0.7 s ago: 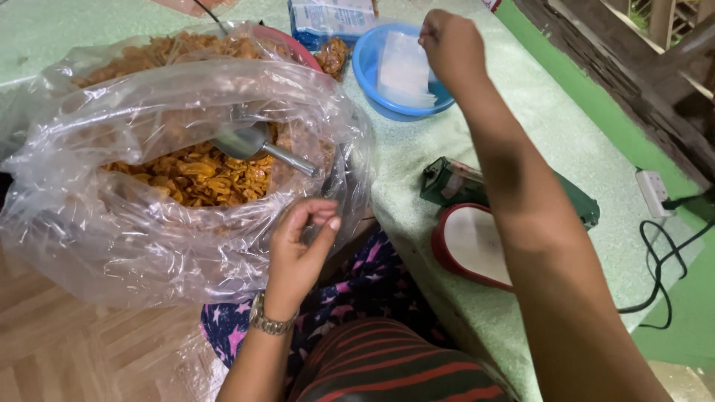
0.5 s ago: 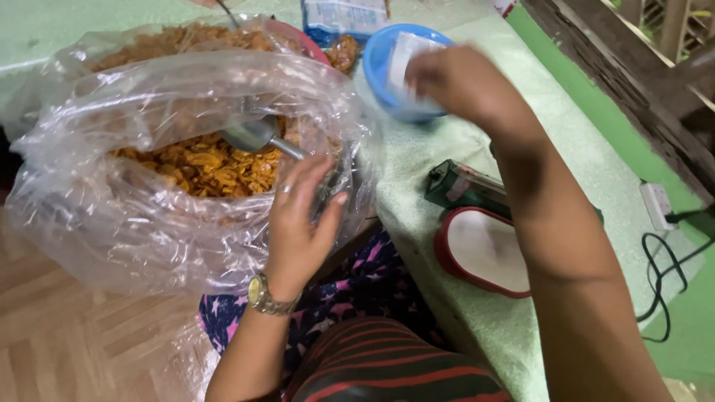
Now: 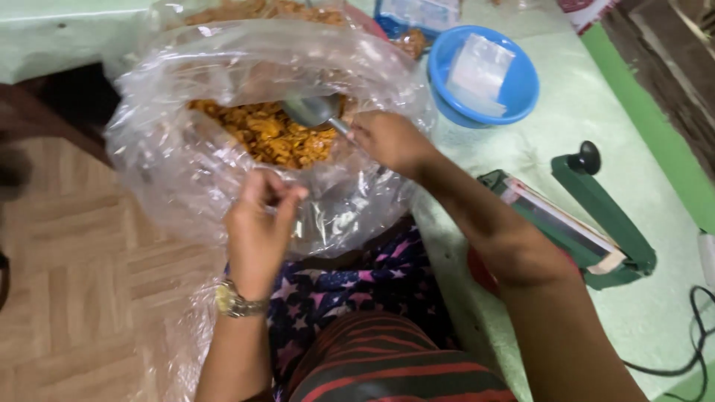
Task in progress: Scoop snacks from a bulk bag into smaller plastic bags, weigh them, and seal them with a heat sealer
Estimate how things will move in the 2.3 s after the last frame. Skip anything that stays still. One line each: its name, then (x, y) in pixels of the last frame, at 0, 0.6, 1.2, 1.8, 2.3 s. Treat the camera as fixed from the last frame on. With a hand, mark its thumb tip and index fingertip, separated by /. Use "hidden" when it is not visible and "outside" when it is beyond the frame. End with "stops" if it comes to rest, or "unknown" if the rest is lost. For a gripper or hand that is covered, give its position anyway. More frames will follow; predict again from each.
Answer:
metal scoop: (318, 112) (313, 93) (283, 125) (321, 113) (354, 128)
left hand: (303, 191)/(283, 191) (205, 75)/(206, 105) (187, 88)/(201, 79) (186, 106)/(180, 103) (238, 147)/(260, 136)
right hand: (349, 137)/(357, 136) (340, 89)/(337, 78) (320, 149)/(313, 152) (362, 137)/(354, 128) (387, 162)/(387, 142)

